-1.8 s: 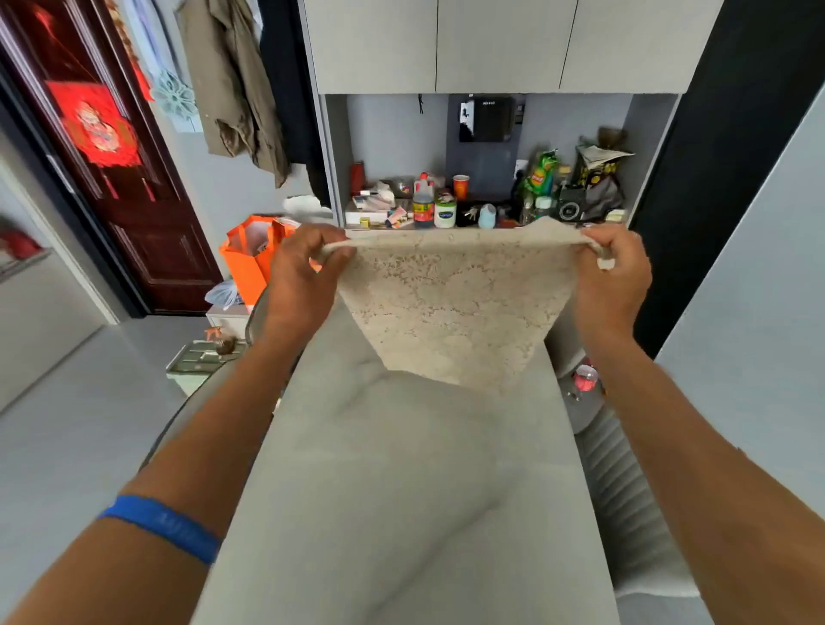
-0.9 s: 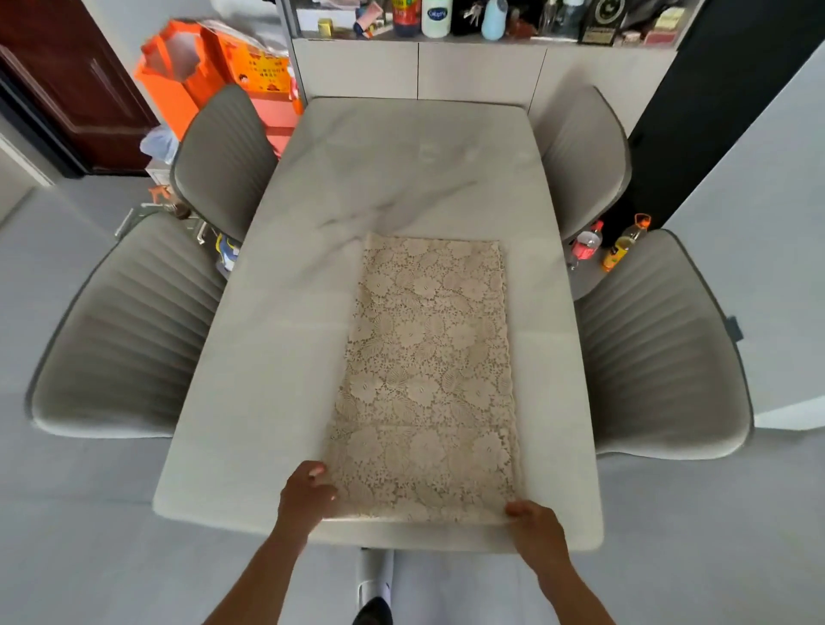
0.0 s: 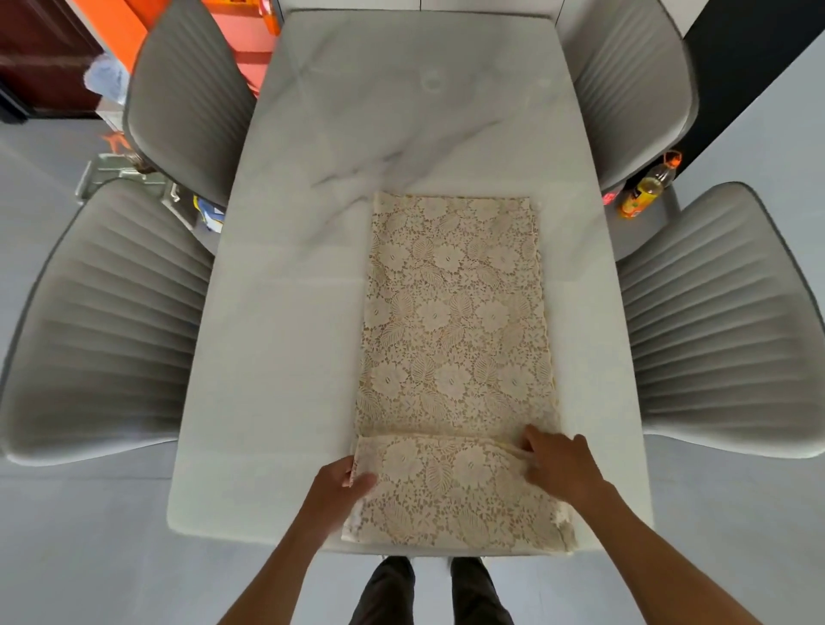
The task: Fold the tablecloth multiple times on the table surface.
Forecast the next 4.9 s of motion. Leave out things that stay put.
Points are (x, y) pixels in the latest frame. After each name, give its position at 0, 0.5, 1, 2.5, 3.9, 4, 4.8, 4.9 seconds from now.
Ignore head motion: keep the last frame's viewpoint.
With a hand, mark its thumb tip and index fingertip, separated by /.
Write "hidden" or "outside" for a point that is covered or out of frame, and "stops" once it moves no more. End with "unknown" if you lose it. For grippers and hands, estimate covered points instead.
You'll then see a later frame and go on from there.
beige lace tablecloth: (456, 370) (457, 347) (458, 351) (457, 349) (448, 323) (452, 328) (467, 366) (470, 370)
left hand: (376, 475)/(377, 469) (363, 451)/(355, 444) (353, 467)/(356, 480) (371, 461)/(355, 435) (369, 391)/(356, 386) (369, 399)/(361, 397) (372, 437)/(369, 445) (371, 442)/(366, 449)
right hand: (528, 462)/(528, 451) (536, 425)/(544, 415) (550, 464)/(552, 481) (527, 470)/(554, 441) (538, 380)/(541, 384) (541, 390)/(545, 393) (527, 361)/(534, 364) (528, 368)/(538, 372)

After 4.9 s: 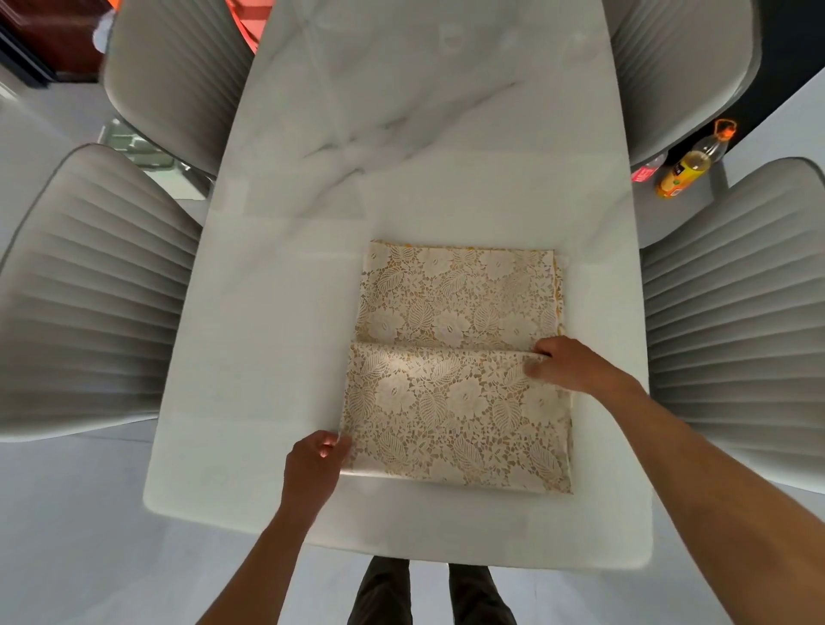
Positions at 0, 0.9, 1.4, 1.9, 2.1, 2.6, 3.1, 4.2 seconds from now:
beige lace tablecloth: (460, 365) (460, 397) (453, 320) (454, 320) (464, 309) (444, 347) stops
left hand: (348, 437)/(343, 443) (339, 480)/(333, 462) (331, 270)/(334, 277) (376, 341)/(371, 334) (394, 321)/(386, 313) (415, 463)/(449, 460) (388, 462)/(409, 418) (396, 425)/(402, 404)
right hand: (524, 367)/(535, 372) (552, 494)/(568, 477) (601, 288)/(587, 302) (508, 399)/(510, 365) (476, 341)/(485, 323) (526, 368)/(515, 367) (464, 428)/(483, 427) (511, 420)/(512, 401)

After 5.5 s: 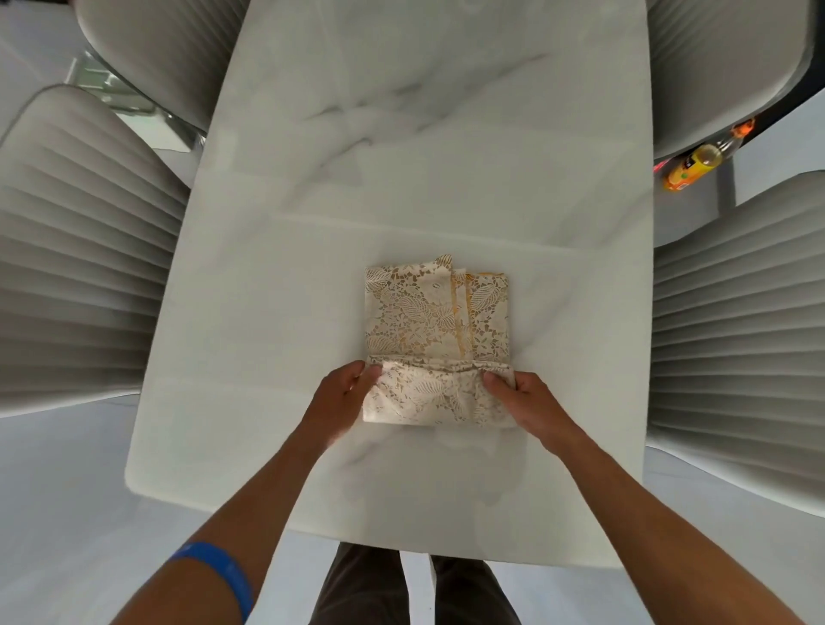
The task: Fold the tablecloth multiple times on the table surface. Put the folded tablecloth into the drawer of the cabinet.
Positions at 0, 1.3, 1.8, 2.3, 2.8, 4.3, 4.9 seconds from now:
beige lace tablecloth: (438, 345) (438, 345) (438, 340) (439, 344) (441, 305) (436, 301) (242, 554)
left hand: (379, 368)/(365, 394) (373, 355)/(371, 376) (374, 364)/(389, 347) (380, 353)/(395, 345) (381, 332)/(383, 317) (423, 275)/(404, 273) outside/(226, 567)
right hand: (483, 374)/(478, 389) (468, 342)/(484, 362) (438, 385)/(442, 344) (453, 420)/(443, 388) (441, 279)/(437, 277) (440, 302)/(462, 247) (233, 482)/(244, 397)

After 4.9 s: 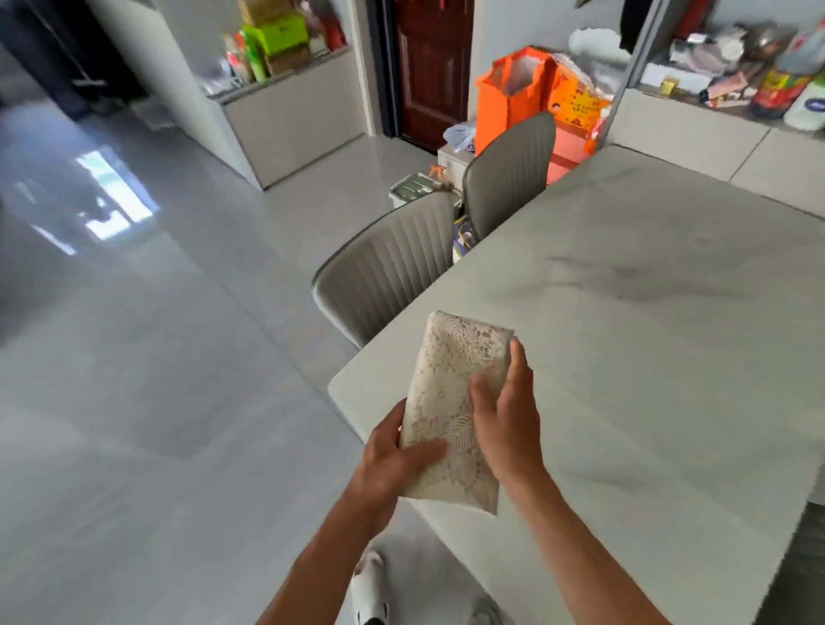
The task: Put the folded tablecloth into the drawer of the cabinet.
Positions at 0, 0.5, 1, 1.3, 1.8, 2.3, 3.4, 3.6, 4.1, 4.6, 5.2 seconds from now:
beige lace tablecloth: (455, 407) (39, 527) outside outside outside outside outside outside outside outside outside
left hand: (453, 449)/(443, 409) (27, 600)/(39, 540) outside outside outside outside outside outside outside outside outside
right hand: (474, 371)/(492, 344) outside outside outside outside outside outside outside outside outside outside

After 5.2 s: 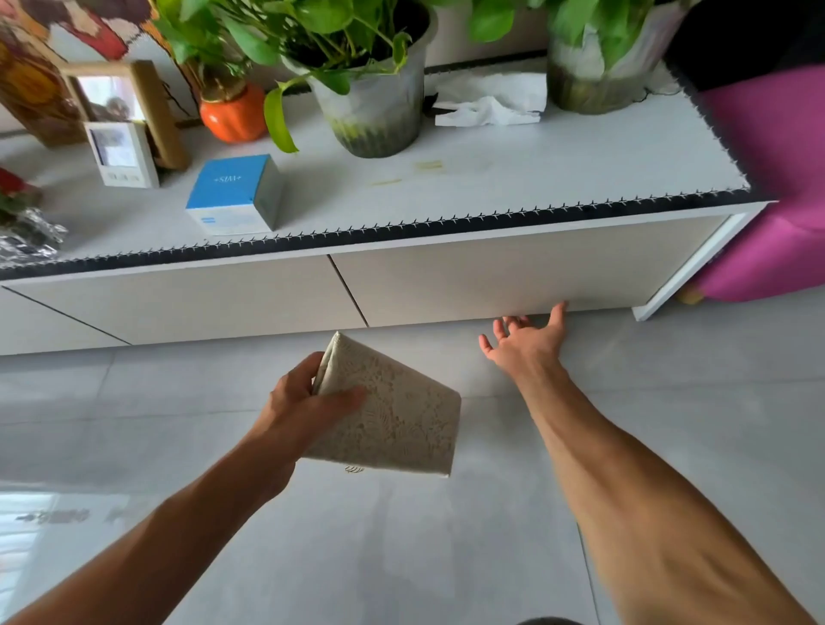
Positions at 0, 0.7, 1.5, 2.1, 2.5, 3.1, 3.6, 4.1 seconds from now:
beige lace tablecloth: (384, 410) (423, 421) (500, 311) (522, 354) (514, 358) (524, 366) (524, 366) hidden
beige cabinet drawer with grey interior: (509, 274) (522, 421) (522, 421) (522, 421) (522, 421) (541, 427) (529, 364) (515, 276)
left hand: (366, 394)/(360, 368) (379, 392)/(393, 363) (409, 297)/(422, 263) (451, 368)/(445, 317) (450, 372)/(445, 311) (484, 505)/(518, 464) (394, 441)/(457, 410) (409, 328)/(451, 277)
right hand: (557, 298)/(511, 303) (544, 306)/(541, 294) (671, 263)/(584, 271) (589, 344)/(582, 343) (570, 354)/(569, 329) (582, 496)/(546, 452) (624, 428)/(561, 397) (594, 321)/(565, 256)

